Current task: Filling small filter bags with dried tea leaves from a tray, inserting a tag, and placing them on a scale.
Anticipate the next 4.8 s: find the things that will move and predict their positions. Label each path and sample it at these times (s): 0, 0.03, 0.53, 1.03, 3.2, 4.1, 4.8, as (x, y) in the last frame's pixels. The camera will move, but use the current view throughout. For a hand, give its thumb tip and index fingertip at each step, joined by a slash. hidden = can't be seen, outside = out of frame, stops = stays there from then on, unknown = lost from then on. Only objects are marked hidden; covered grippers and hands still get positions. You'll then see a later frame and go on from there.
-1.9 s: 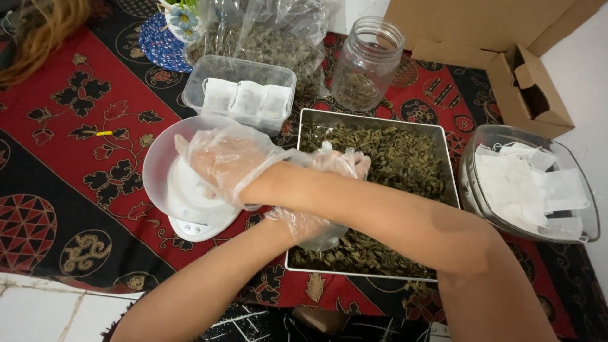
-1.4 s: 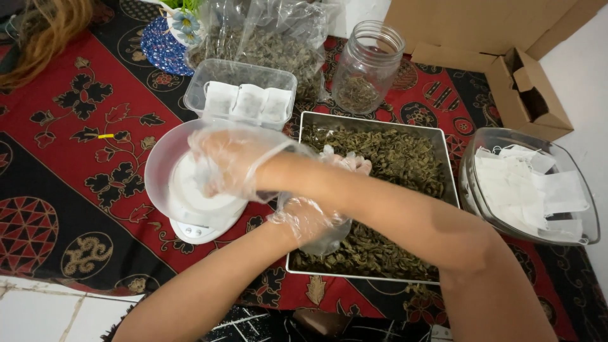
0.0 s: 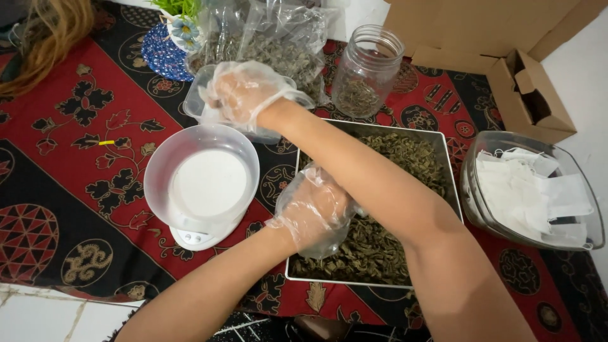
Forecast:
filled white tea bag: (215, 111) (215, 111) (225, 104) stops
empty white filter bag: hidden hidden hidden hidden (403, 190) (402, 203) (411, 212)
left hand: (343, 218)/(344, 189) (344, 216)/(347, 186) (347, 208)/(358, 163) (356, 205)/(352, 162) (391, 211)/(399, 203) (404, 232)/(398, 219) (409, 226)/(404, 213)
right hand: (226, 102)/(216, 98) (225, 92)/(212, 85) (343, 96)/(338, 87) (504, 184)/(509, 157) (424, 215)/(423, 207) (411, 233)/(414, 220) (412, 235)/(417, 225)

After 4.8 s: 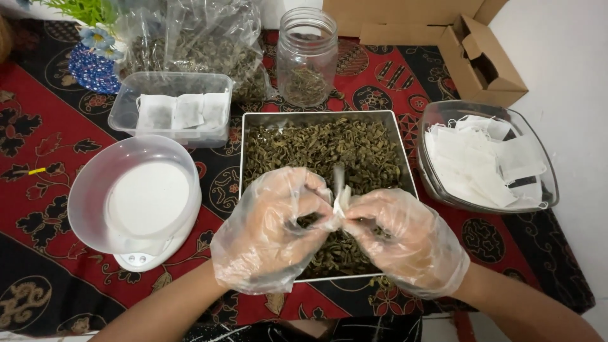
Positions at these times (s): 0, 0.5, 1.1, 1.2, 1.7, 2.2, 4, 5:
empty white filter bag: (338, 201) (337, 205) (343, 216) (343, 215) (334, 206) (339, 221) (476, 155) hidden
left hand: (332, 218)/(329, 205) (334, 223)/(331, 204) (331, 224)/(350, 207) (345, 237)/(353, 212) (309, 206)/(329, 208) (320, 221)/(337, 214) (317, 187)/(307, 155) (293, 199)/(314, 184)
right hand: (347, 224)/(347, 215) (359, 232)/(347, 206) (362, 220)/(358, 217) (356, 215)/(355, 214) (387, 184)/(381, 178) (360, 224)/(347, 224) (491, 136)/(484, 127) (367, 204)/(340, 173)

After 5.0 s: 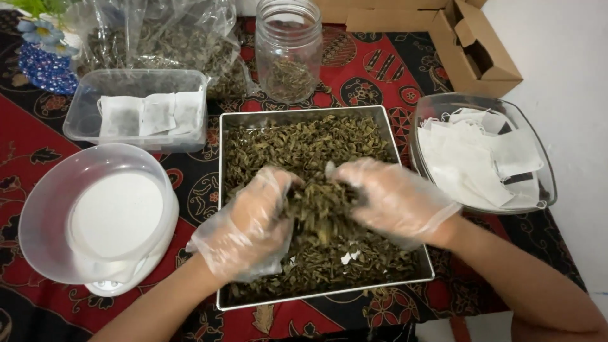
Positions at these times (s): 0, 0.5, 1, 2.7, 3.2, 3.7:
handful of dried tea leaves: (321, 204) (321, 180) hidden hidden hidden hidden
left hand: (277, 205)/(299, 189) (284, 171)/(294, 171) (273, 177)/(299, 150) (300, 204)/(300, 171) (290, 196)/(298, 170) (292, 187)/(300, 165)
right hand: (357, 206)/(328, 174) (353, 172)/(345, 154) (328, 225)/(313, 218) (400, 180)/(340, 183) (426, 223)/(321, 215) (389, 213)/(322, 207)

